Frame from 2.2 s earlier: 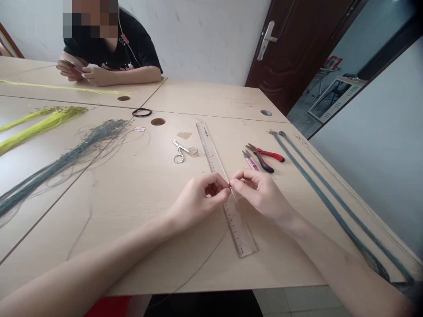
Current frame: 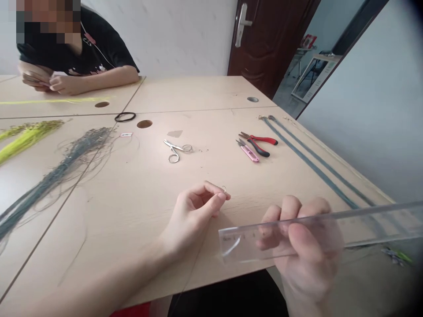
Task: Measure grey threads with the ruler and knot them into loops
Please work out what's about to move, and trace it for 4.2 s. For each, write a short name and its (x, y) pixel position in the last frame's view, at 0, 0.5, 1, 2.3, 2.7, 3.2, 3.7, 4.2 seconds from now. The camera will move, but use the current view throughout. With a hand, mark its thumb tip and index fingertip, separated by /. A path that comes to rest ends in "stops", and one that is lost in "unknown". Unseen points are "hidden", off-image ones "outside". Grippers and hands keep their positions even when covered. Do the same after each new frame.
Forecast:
clear plastic ruler: (347, 229) (304, 220) (309, 222) (309, 226) (307, 225) (307, 224) stops
thin grey thread: (194, 266) (202, 253) (239, 214) (240, 220) stops
left hand: (224, 193)/(224, 203) (235, 207)/(236, 215) (237, 214)/(239, 221) (239, 218)/(240, 227) (239, 217)/(239, 228) stops
right hand: (289, 216)/(299, 218) (289, 231)/(297, 220) (290, 222)/(286, 218) (290, 227)/(290, 222) stops

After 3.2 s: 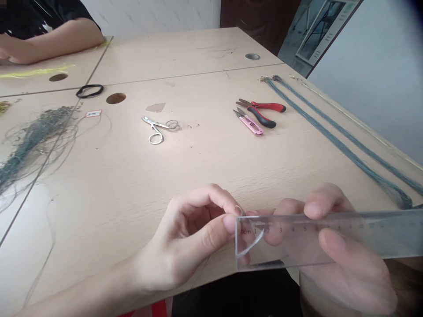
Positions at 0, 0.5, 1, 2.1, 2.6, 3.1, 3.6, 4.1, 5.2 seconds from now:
clear plastic ruler: hidden hidden hidden (234, 143) (215, 135) (208, 135) stops
thin grey thread: (243, 220) (243, 221) (243, 222) hidden hidden (222, 159) (217, 170) (212, 167) (179, 255)
left hand: (240, 217)/(243, 233) (240, 219)/(243, 236) (241, 220)/(241, 237) (185, 156)/(188, 172) (184, 159)/(188, 171) (229, 161)/(228, 175) (218, 170)/(220, 181) (208, 164)/(209, 176) (211, 183)/(221, 189)
right hand: (322, 225)/(326, 223) (324, 228)/(328, 224) (323, 226)/(327, 223) (231, 179)/(250, 204) (210, 147)/(231, 156) (218, 142)/(224, 164) (220, 162)/(219, 169) (227, 168)/(218, 153) (226, 179)/(221, 182)

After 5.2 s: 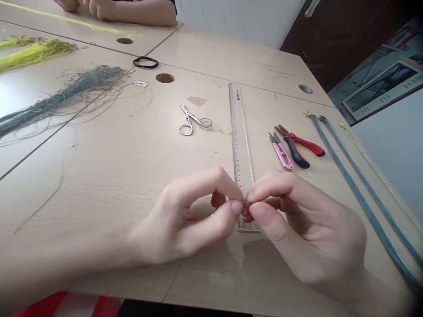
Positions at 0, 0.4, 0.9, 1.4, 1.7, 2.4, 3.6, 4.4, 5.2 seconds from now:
thin grey thread: (176, 273) (174, 277) (183, 272) (186, 272) (188, 271) (192, 274) stops
left hand: (235, 204)/(244, 216) (238, 205)/(242, 215) (243, 209)/(243, 218) (242, 208)/(244, 219) (241, 213)/(242, 221) (245, 217)/(245, 225) (242, 217)/(241, 227) (241, 215)/(240, 223) (237, 217)/(236, 224)
right hand: (251, 208)/(249, 210) (257, 207)/(251, 219) (263, 212)/(264, 199) (259, 212)/(262, 216) (259, 206)/(265, 230) (255, 216)/(266, 235) (254, 218)/(264, 234) (255, 219)/(265, 235) (248, 214)/(258, 232)

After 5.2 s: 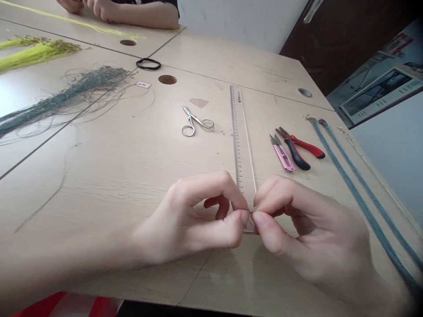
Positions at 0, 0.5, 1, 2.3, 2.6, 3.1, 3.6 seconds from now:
thin grey thread: (200, 271) (199, 271) (200, 271) (198, 275) (201, 272) (208, 266) (247, 207)
left hand: (241, 217)/(241, 223) (240, 216)/(242, 224) (242, 219)/(243, 224) (243, 225)/(251, 233) (242, 222)/(247, 233) (240, 197)/(234, 212) (241, 201)/(234, 215)
right hand: (252, 214)/(263, 232) (254, 215)/(264, 234) (258, 216)/(264, 236) (264, 232)/(266, 254) (264, 223)/(271, 243) (256, 194)/(253, 197) (256, 203)/(258, 209)

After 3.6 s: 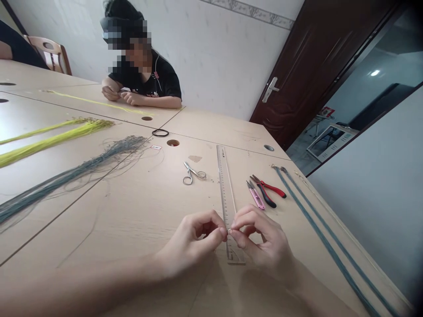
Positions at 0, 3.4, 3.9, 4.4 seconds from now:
right hand: (233, 232)/(233, 234) (211, 190)/(211, 189) (215, 189)/(213, 190) (218, 189)/(213, 191)

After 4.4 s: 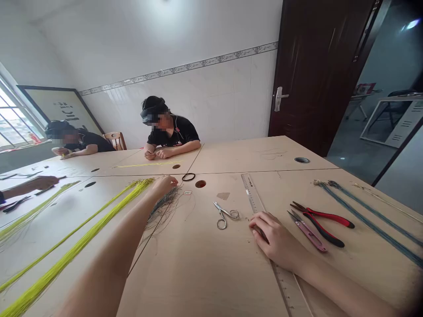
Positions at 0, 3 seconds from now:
left hand: (178, 183)/(177, 181) (186, 181)/(185, 179)

